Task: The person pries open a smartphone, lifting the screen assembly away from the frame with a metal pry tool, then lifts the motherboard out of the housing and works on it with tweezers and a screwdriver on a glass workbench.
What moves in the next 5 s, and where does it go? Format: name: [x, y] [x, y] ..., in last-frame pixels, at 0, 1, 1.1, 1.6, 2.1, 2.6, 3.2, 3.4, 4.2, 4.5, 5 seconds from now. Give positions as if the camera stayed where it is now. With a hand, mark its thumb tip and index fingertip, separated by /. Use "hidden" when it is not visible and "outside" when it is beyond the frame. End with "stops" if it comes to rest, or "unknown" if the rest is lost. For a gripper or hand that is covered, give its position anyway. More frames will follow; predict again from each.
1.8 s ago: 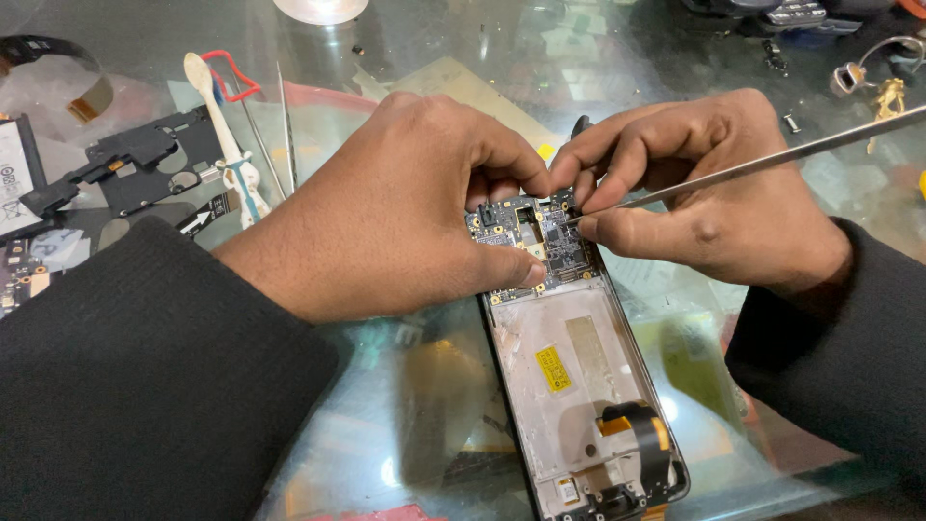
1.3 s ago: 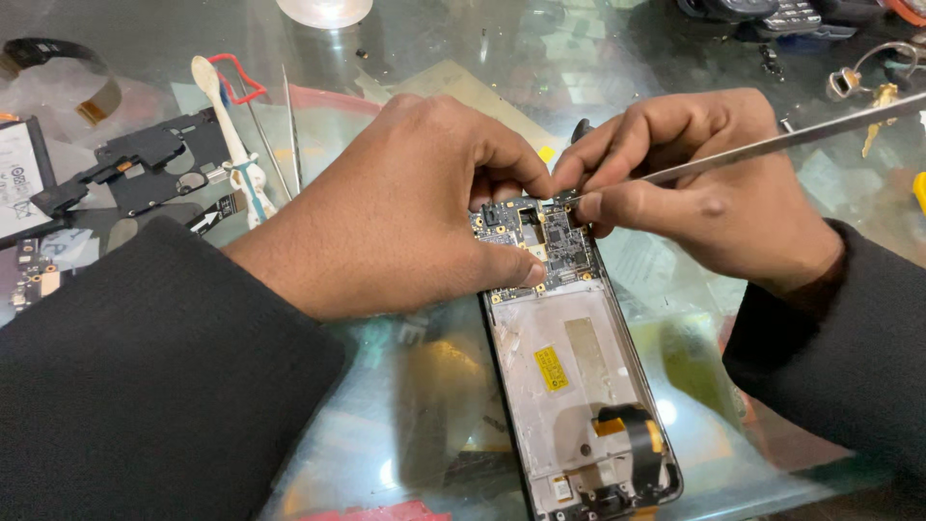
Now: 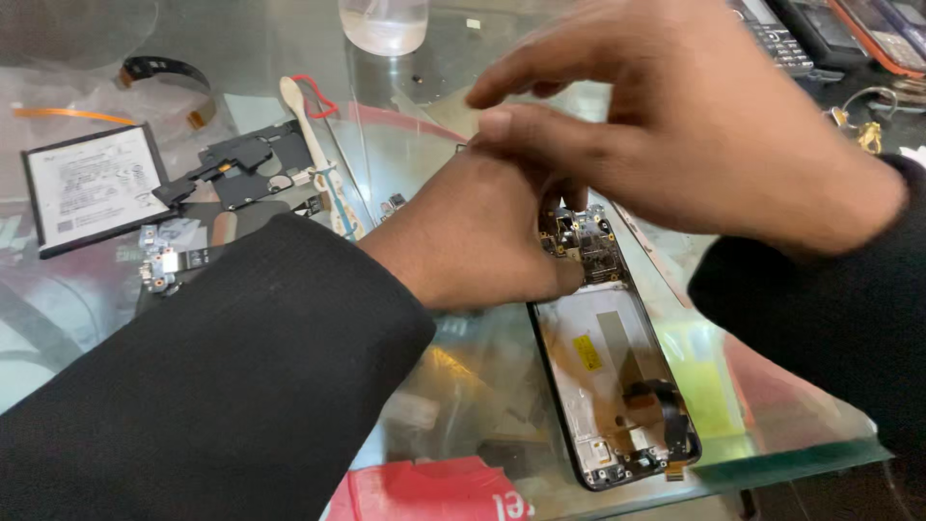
metal tweezers: [356, 166] [510, 74] [540, 56] [624, 139] [632, 155] [643, 135] [653, 137] [652, 138] [666, 145] [675, 133] [672, 130]
red rubber loop: [315, 97] hidden hidden [609, 180] [606, 177] [629, 149] [609, 158] [646, 136] [609, 147] [615, 142] [597, 151]
right hand: [495, 120]/[487, 90] [402, 11]/[405, 12] [544, 16]/[522, 19] [630, 167]/[600, 150] [617, 169]/[596, 135] [645, 151]/[612, 101] [624, 150]/[636, 123] [628, 155]/[622, 127] [602, 164]/[605, 132] [597, 159]/[631, 119] [603, 153]/[632, 115]

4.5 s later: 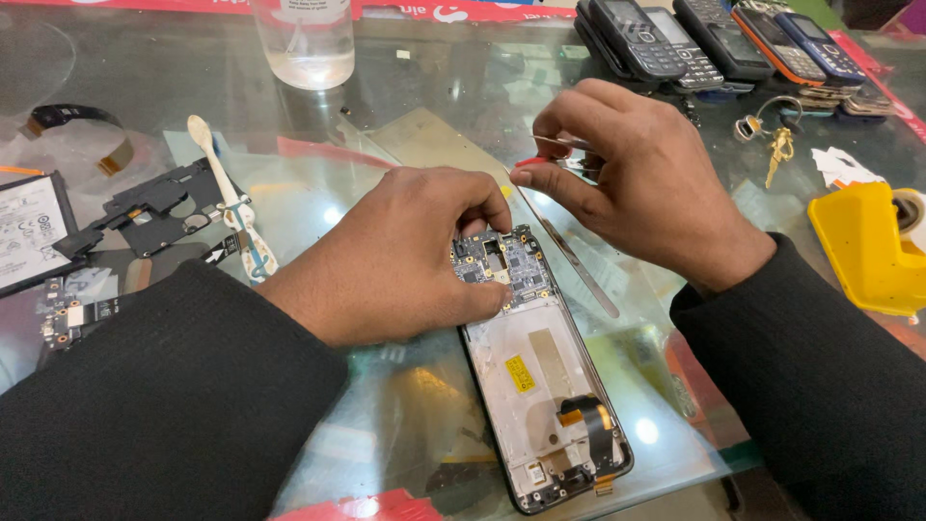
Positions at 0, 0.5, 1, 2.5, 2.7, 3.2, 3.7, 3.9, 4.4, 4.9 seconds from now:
metal tweezers: [582, 153] [579, 151] [576, 158] [580, 169] [575, 171] [631, 209] [598, 199] [610, 166] [560, 198] [606, 198]
red rubber loop: [531, 164] [516, 173] [510, 169] [493, 175] stops
right hand: [516, 181]/[544, 141] [522, 175]/[544, 138] [527, 172]/[523, 141] [530, 182]/[519, 146] [530, 185]/[517, 166] [569, 226]/[544, 189] [569, 222]/[584, 159] [579, 196]/[591, 173] [565, 203]/[523, 177] [562, 212]/[528, 160]

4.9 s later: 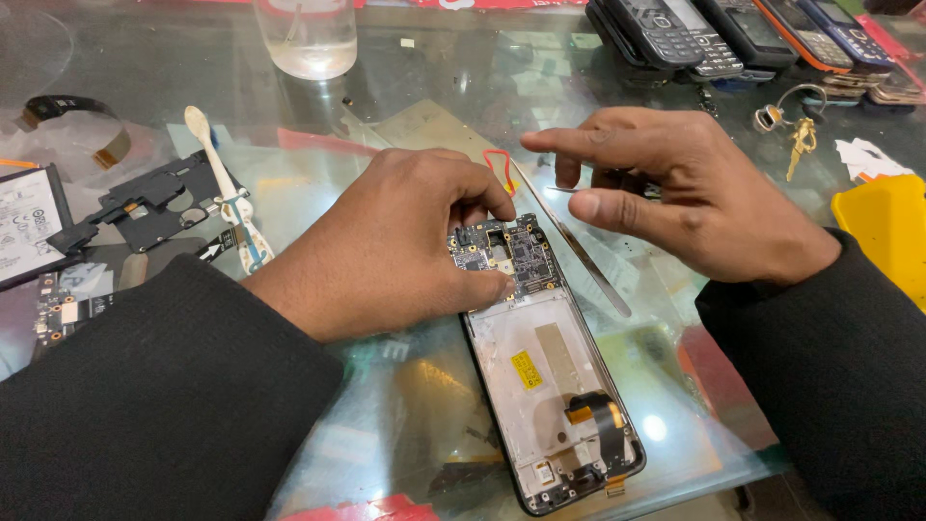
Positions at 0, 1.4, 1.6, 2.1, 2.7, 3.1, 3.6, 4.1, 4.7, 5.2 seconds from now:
metal tweezers: [615, 188] [587, 212] [586, 216] [582, 213] stops
right hand: [569, 203]/[533, 149] [558, 238]/[543, 208] [557, 242]/[543, 210] [553, 237]/[547, 216] [558, 235]/[551, 216] [563, 231]/[546, 214] [562, 232]/[546, 215] [561, 233]/[545, 213] [553, 238]/[548, 215] [552, 233]/[549, 214]

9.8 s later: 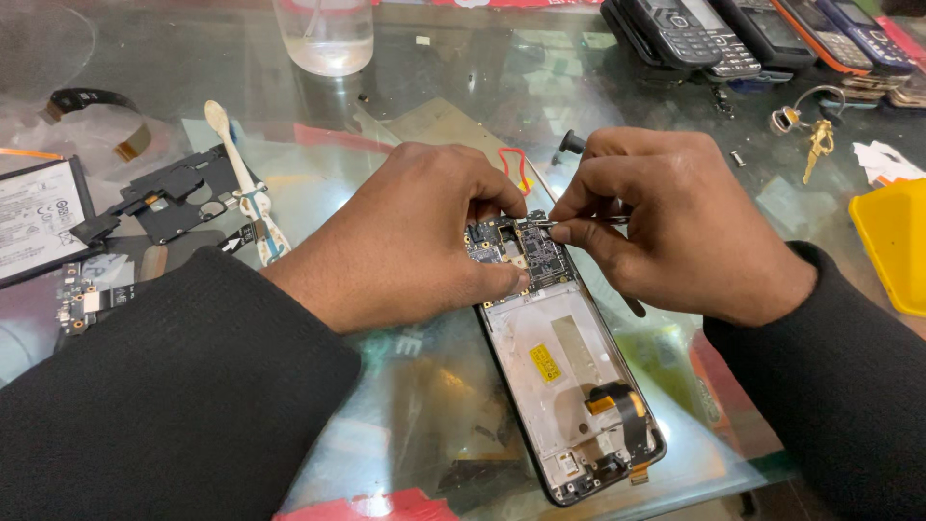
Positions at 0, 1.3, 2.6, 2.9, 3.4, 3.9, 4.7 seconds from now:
metal tweezers: [593, 220] [599, 213] [595, 217] [594, 218] [593, 219] [596, 224] [543, 224]

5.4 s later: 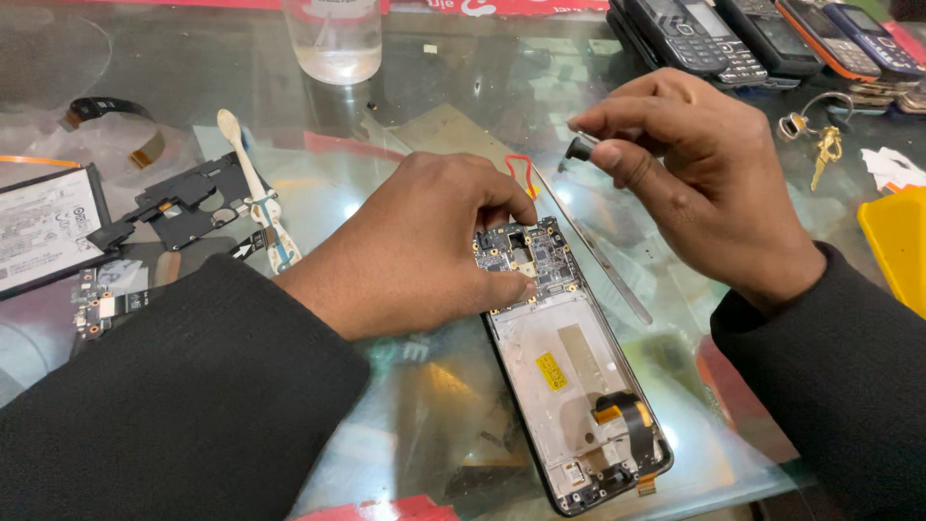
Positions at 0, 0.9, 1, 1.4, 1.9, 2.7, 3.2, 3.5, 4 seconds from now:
metal tweezers: [622, 145] [614, 216] [612, 214] [617, 207] [616, 216] stops
right hand: [592, 160]/[582, 129] [586, 245]/[561, 202] [587, 241]/[564, 202] [591, 234]/[572, 197] [582, 238]/[575, 214] [578, 239]/[571, 218] [583, 239]/[574, 217] stops

